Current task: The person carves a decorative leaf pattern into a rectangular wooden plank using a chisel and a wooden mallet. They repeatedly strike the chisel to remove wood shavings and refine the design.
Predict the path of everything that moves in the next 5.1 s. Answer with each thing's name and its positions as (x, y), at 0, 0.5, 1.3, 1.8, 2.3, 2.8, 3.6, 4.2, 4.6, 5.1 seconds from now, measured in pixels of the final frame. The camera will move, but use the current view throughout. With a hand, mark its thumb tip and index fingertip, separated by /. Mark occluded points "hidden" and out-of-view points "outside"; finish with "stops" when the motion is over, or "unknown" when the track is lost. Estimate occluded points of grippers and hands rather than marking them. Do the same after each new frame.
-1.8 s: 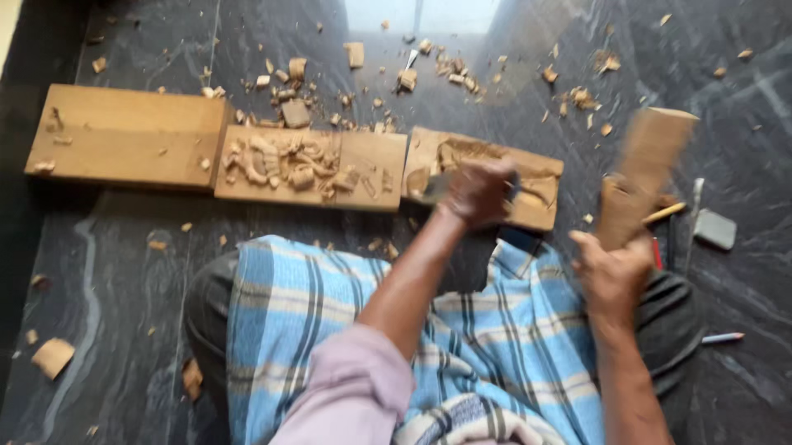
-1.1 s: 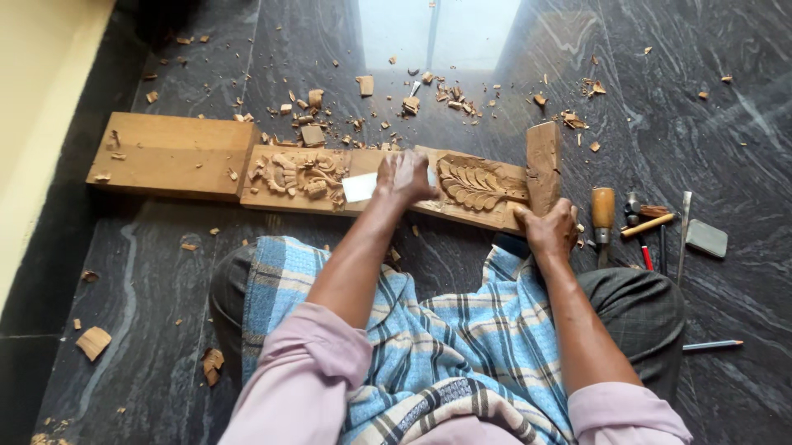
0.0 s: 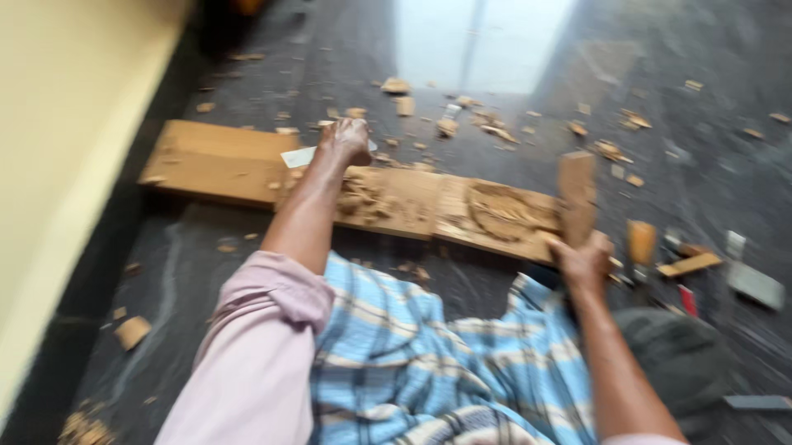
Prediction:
wooden mallet: (577, 201) (570, 221) (547, 199) (576, 197) (733, 228) (711, 228) (589, 237) (708, 223) (587, 233) (786, 376)
wide flat chisel with dark handle: (327, 152) (215, 179) (189, 197) (310, 82) (510, 245) (526, 242) (521, 233) (515, 236) stops
long carved wooden plank: (361, 198) (363, 215) (345, 225) (348, 221) (344, 207) stops
left hand: (361, 153)/(356, 141) (271, 179)/(243, 142) (253, 199)/(221, 158) (328, 97)/(320, 62) (533, 238)/(540, 229) (552, 247)/(553, 229) (551, 235)/(546, 225) (542, 240)/(539, 228) stops
right hand: (548, 243)/(585, 243) (547, 254)/(586, 254) (531, 234)/(566, 226) (552, 228)/(578, 232) (661, 253)/(671, 253) (650, 251)/(667, 250) (613, 273)/(620, 274) (658, 257)/(695, 243) (587, 266)/(623, 238) (708, 310)/(767, 293)

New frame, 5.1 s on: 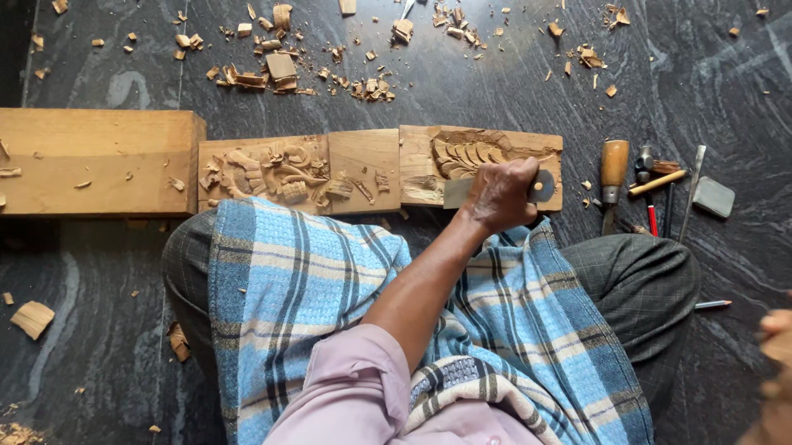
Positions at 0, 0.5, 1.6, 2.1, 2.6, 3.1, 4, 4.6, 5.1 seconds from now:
wooden mallet: (781, 346) (640, 193) (741, 234) (742, 277) (728, 211) (560, 203) (731, 293) (554, 198) (557, 186)
wide flat chisel with dark handle: (497, 190) (497, 196) (489, 194) (500, 199) (495, 197) (483, 198) (489, 199) (477, 195) (472, 193)
left hand: (530, 194)/(528, 184) (531, 197)/(529, 185) (523, 193)/(519, 183) (532, 204)/(532, 193) (528, 202)/(527, 189) (518, 201)/(516, 190) (529, 195)/(529, 192) (512, 195)/(505, 187) (503, 195)/(496, 188)
right hand: (709, 278)/(773, 256) (643, 244)/(702, 213) (723, 234)/(744, 217) (710, 232)/(768, 199) (614, 234)/(659, 200) (573, 241)/(613, 207) (746, 268)/(716, 274) (569, 241)/(579, 234) (557, 232)/(595, 196)

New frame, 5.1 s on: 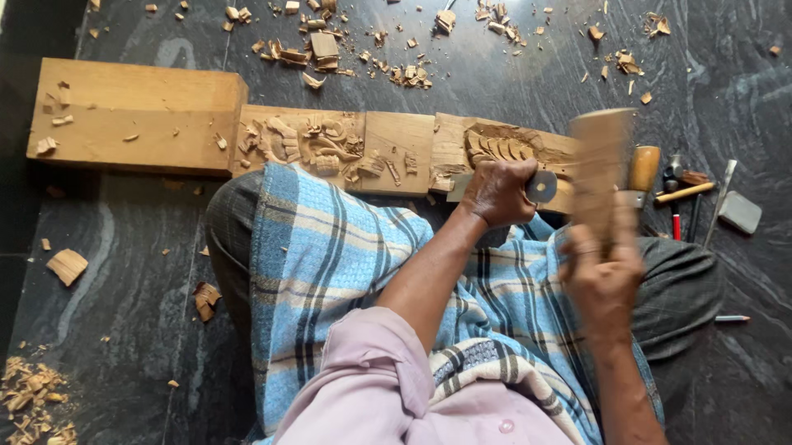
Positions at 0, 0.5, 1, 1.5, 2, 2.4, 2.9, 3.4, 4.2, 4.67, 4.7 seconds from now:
wooden mallet: (599, 183) (677, 170) (709, 223) (744, 280) (716, 205) (728, 210) (559, 185) (614, 168) (611, 171) (736, 204) (738, 207)
wide flat chisel with dark handle: (502, 188) (497, 187) (497, 190) (492, 187) (487, 188) (485, 183) (482, 182) (479, 181) (478, 178) (529, 195) (527, 194)
left hand: (534, 191)/(528, 184) (528, 188)/(524, 181) (528, 193)/(524, 188) (524, 188)/(518, 184) (521, 193)/(515, 184) (520, 185)/(513, 180) (521, 185)/(510, 177) (516, 178)/(510, 173) (518, 177)/(505, 167) (575, 205)/(572, 195) (573, 205)/(569, 197)
right hand: (595, 229)/(637, 195) (620, 223)/(672, 190) (595, 234)/(643, 199) (661, 232)/(720, 202) (593, 224)/(639, 189) (609, 219)/(672, 183) (542, 234)/(583, 202) (578, 212)/(620, 178) (561, 219)/(609, 182) (663, 222)/(700, 206) (668, 225)/(708, 210)

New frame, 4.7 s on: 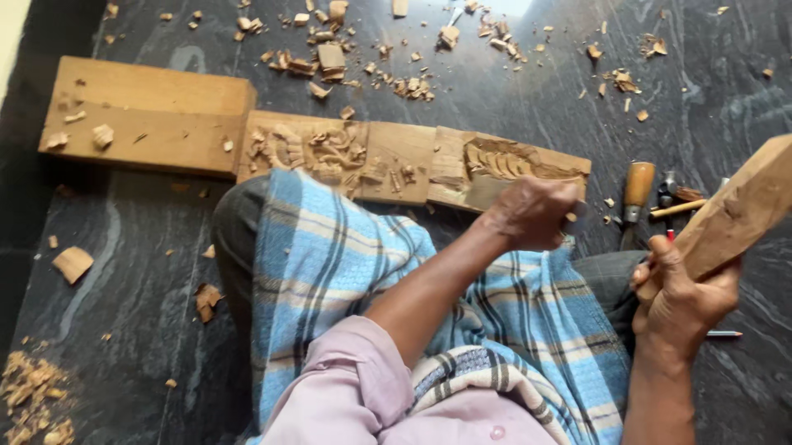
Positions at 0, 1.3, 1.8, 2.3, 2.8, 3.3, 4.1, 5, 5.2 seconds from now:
wooden mallet: (725, 220) (733, 218) (746, 244) (605, 212) (708, 214) (729, 244) (652, 196) (625, 195) (560, 201)
wide flat chisel with dark handle: (522, 203) (518, 203) (515, 204) (508, 204) (506, 209) (502, 207) (494, 203) (487, 206) (483, 203)
left hand: (567, 215)/(563, 207) (551, 196)/(546, 198) (546, 196)/(541, 197) (540, 204)/(533, 203) (535, 210)/(530, 206) (533, 211)/(530, 206) (523, 207)/(518, 199) (523, 212)/(517, 201) (519, 205)/(516, 197)
right hand: (658, 236)/(697, 222) (669, 243)/(691, 234) (675, 280)/(723, 271) (580, 273)/(647, 224) (621, 253)/(684, 237) (629, 250)/(710, 230) (579, 252)/(649, 209) (570, 247)/(633, 202) (548, 257)/(595, 197)

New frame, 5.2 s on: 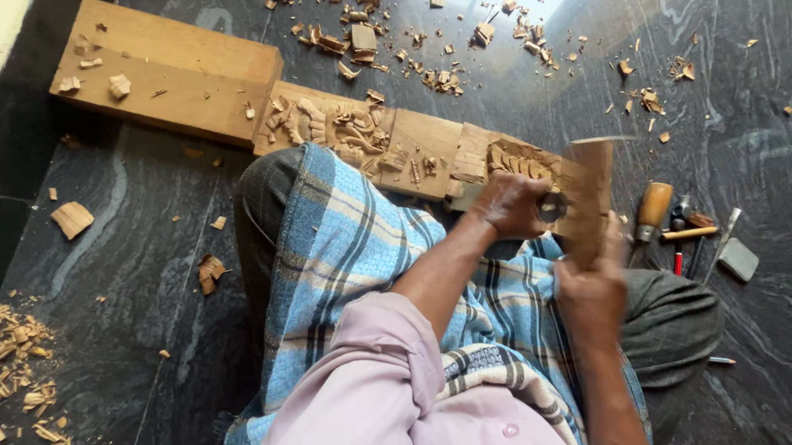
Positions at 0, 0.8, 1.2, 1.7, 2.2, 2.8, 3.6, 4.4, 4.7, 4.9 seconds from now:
wooden mallet: (588, 208) (713, 220) (659, 210) (619, 203) (707, 210) (637, 225) (639, 217) (641, 204) (641, 199) outside
wide flat chisel with dark handle: (505, 201) (512, 197) (509, 201) (500, 195) (498, 193) (521, 94) (539, 192) (541, 181) (538, 184) (533, 186)
left hand: (542, 208)/(539, 200) (547, 199)/(540, 195) (540, 205)/(536, 197) (537, 205)/(534, 194) (527, 206)/(525, 194) (578, 88)/(566, 80) (566, 201)/(583, 168) (566, 179)/(568, 173) (569, 188)/(568, 176) (566, 189)/(564, 178)
right hand: (567, 262)/(626, 207) (605, 257)/(675, 232) (595, 245)/(659, 208) (575, 245)/(636, 201) (604, 251)/(678, 236) (583, 265)/(635, 231) (589, 247)/(615, 233) (749, 297)/outside (602, 244)/(673, 205) (727, 248)/outside

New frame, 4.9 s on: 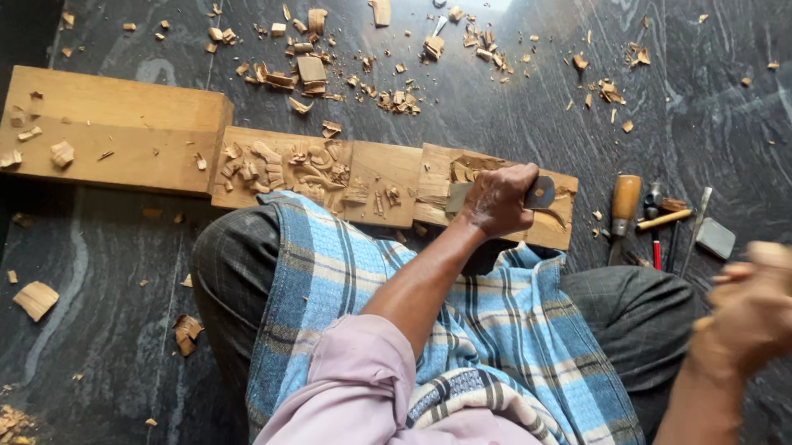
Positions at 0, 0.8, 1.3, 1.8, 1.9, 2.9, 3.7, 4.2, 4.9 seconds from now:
wooden mallet: (757, 278) (713, 184) (744, 207) (736, 238) (691, 196) (557, 195) (607, 181) (558, 182) (584, 182)
wide flat chisel with dark handle: (500, 194) (496, 195) (493, 190) (484, 190) (487, 189) (481, 188) (478, 186) (469, 186) (512, 178)
left hand: (533, 194)/(529, 183) (529, 193)/(522, 182) (524, 196)/(518, 183) (524, 194)/(517, 184) (523, 193)/(518, 181) (524, 191)/(519, 178) (515, 187)/(510, 179) (510, 194)/(504, 179) (564, 206)/(556, 181)
right hand: (689, 242)/(780, 225) (621, 238)/(699, 203) (665, 234)/(714, 219) (645, 226)/(705, 216) (583, 237)/(604, 223) (569, 248)/(618, 215) (564, 237)/(619, 192) (533, 242)/(584, 189) (546, 240)/(577, 211)

